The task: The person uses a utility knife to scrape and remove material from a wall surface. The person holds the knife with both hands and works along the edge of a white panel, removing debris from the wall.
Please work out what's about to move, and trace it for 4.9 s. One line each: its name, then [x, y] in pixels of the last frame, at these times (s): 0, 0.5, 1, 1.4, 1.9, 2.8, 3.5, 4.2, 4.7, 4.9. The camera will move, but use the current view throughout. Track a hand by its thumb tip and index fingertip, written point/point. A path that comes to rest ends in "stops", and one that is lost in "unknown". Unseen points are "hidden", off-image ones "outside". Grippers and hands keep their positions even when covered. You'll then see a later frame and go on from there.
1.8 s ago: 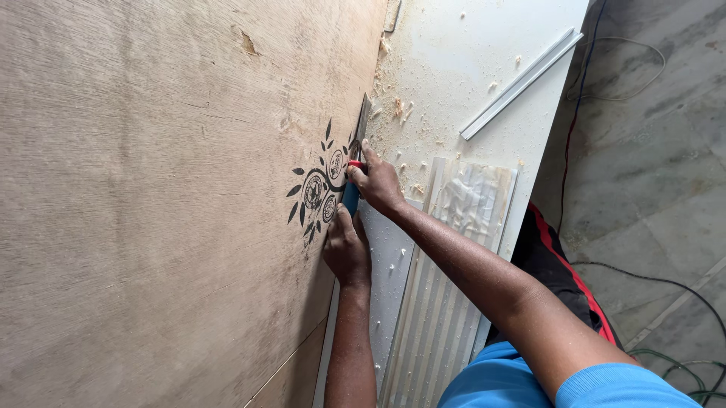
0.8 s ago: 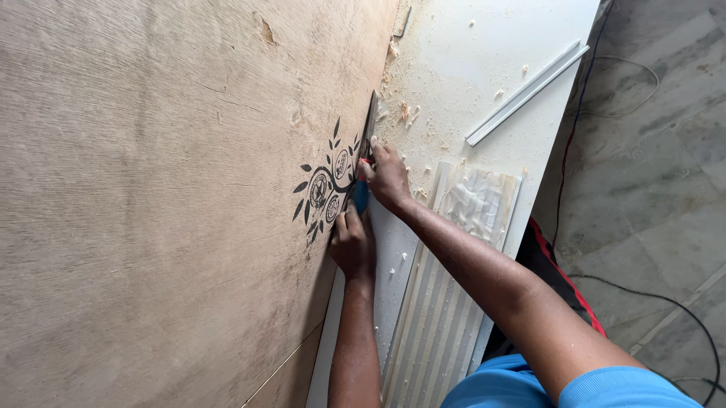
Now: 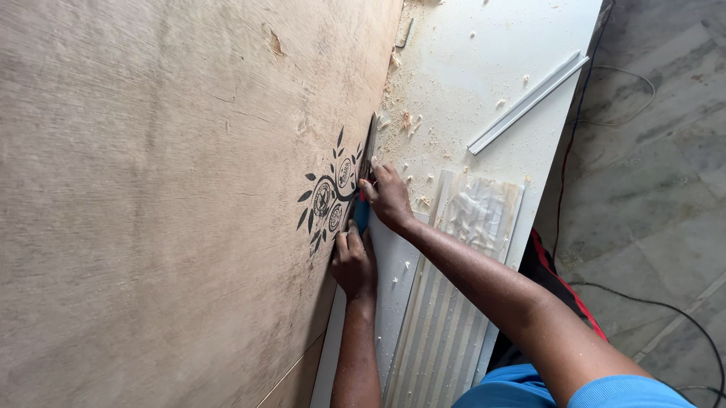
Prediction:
chisel with blue and red handle: [366, 176] [371, 149] [374, 146] [374, 152] [373, 152] [373, 150] [374, 154] [375, 148] stops
left hand: [366, 231]/[350, 222] [360, 204]/[355, 191] [363, 204]/[356, 191] [379, 205]/[360, 197] [380, 199]/[356, 183] [380, 202]/[369, 176] [380, 200]/[371, 176] [381, 194]/[370, 170] [373, 197]/[363, 170] [375, 196]/[365, 169]
right hand: [361, 183]/[375, 158] [367, 153]/[381, 130] [369, 156]/[383, 133] [370, 163]/[382, 136] [366, 163]/[379, 141] [369, 162]/[379, 139] [370, 167]/[380, 144] [370, 157]/[378, 139] stops

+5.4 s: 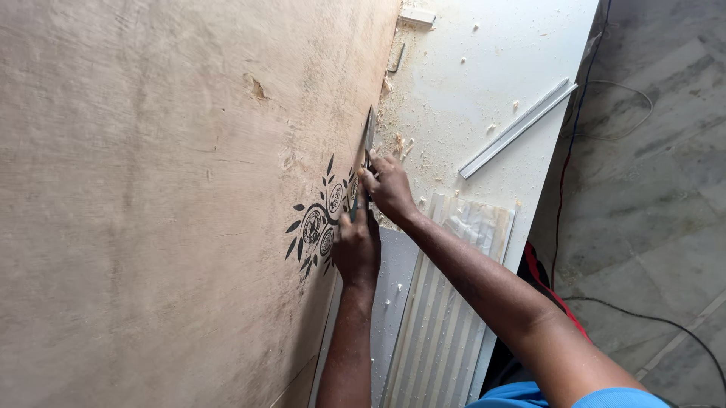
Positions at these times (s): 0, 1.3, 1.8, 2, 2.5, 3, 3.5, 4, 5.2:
chisel with blue and red handle: [365, 168] [366, 140] [361, 144] [360, 140] [361, 144] [358, 147] [359, 139] [362, 138] [366, 140]
left hand: [358, 216]/[358, 189] [353, 169]/[344, 165] [350, 173]/[338, 162] [344, 169]/[338, 155] [343, 176]/[338, 167] [344, 182]/[337, 168] [345, 172]/[338, 153] [356, 172]/[345, 160] [351, 169]/[345, 153]
right hand: [363, 174]/[371, 160] [348, 147]/[362, 133] [345, 148]/[358, 137] [345, 147]/[349, 142] [346, 148]/[350, 148] [344, 151]/[348, 148] [346, 144]/[363, 133] [348, 141]/[355, 134] [351, 143]/[369, 133]

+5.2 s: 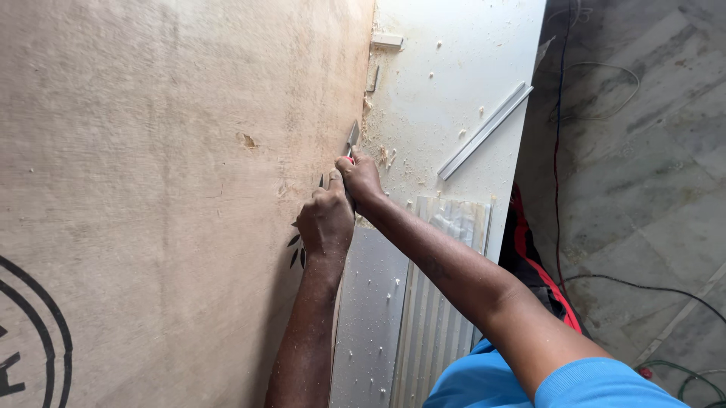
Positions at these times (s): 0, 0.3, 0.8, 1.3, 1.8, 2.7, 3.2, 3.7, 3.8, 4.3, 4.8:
chisel with blue and red handle: [349, 158] [345, 157] [349, 152] [347, 155] [346, 159] [347, 168] [349, 166] [350, 168] [351, 166] [349, 174] [346, 179]
left hand: [336, 186]/[330, 173] [331, 187]/[325, 170] [334, 180]/[327, 168] [337, 188]/[329, 172] [341, 192]/[328, 175] [335, 201]/[329, 181] [338, 204]/[332, 184] [336, 207]/[332, 185] [340, 207]/[335, 184] [336, 216]/[331, 193] [336, 221]/[328, 199]
right hand: [338, 160]/[354, 147] [334, 161]/[344, 150] [339, 160]/[354, 148] [336, 155]/[341, 144] [336, 162]/[351, 146] [338, 166]/[354, 152] [339, 168]/[354, 152] [341, 171]/[358, 154] [342, 167]/[358, 149] [341, 179]/[355, 158] [338, 185]/[352, 166]

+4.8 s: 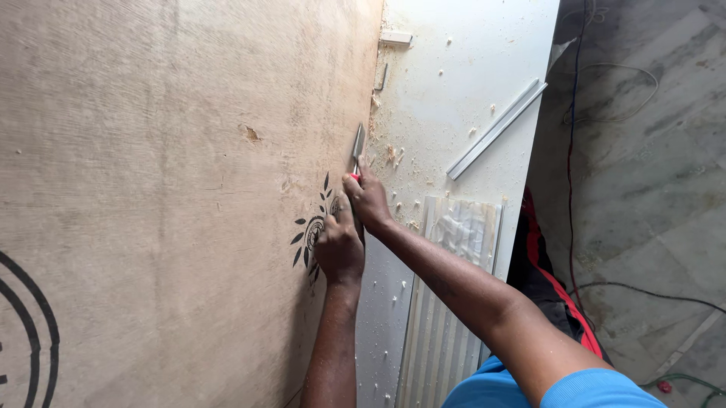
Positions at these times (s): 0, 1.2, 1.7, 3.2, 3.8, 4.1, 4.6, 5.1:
chisel with blue and red handle: [355, 175] [398, 199] [401, 162] [359, 98] [354, 104] [358, 105] stops
left hand: [343, 216]/[336, 193] [378, 229]/[371, 213] [381, 153]/[393, 141] [355, 101]/[355, 105] [356, 103]/[357, 102] [358, 102]/[358, 103] [358, 106]/[358, 102] [354, 101]/[354, 99]
right hand: [347, 180]/[362, 162] [391, 229]/[402, 180] [458, 195]/[401, 169] [365, 77]/[360, 92] [359, 85]/[355, 104] [362, 88]/[360, 96] [357, 92]/[359, 104] [369, 87]/[360, 102]

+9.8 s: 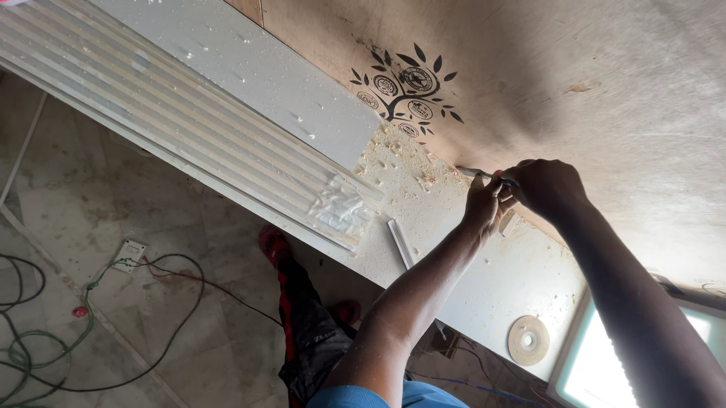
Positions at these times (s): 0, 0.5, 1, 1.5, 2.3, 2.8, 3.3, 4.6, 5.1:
chisel with blue and red handle: [493, 177] [486, 172] [496, 270] [438, 256] [396, 200] [416, 134] [403, 105] [393, 93] [385, 99]
plain grey-white panel: [261, 74] [261, 74] [261, 74] outside outside [232, 87] stops
fluted striped panel in plastic film: [204, 116] [204, 116] [204, 116] [204, 116] outside [141, 136] stops
left hand: [503, 175]/[496, 171] [495, 170]/[495, 173] [379, 154]/[377, 121] [366, 134]/[378, 101] [355, 152]/[360, 119] [426, 131]/[413, 123] [422, 103]/[414, 103] [405, 87]/[404, 93] [401, 95]/[401, 98]
right hand: [509, 186]/[506, 181] [507, 182]/[505, 174] [511, 302]/[516, 288] [445, 287]/[434, 276] [391, 233]/[409, 218] [430, 151]/[425, 136] [410, 106]/[407, 100] [394, 94]/[397, 92] [388, 96]/[393, 97]

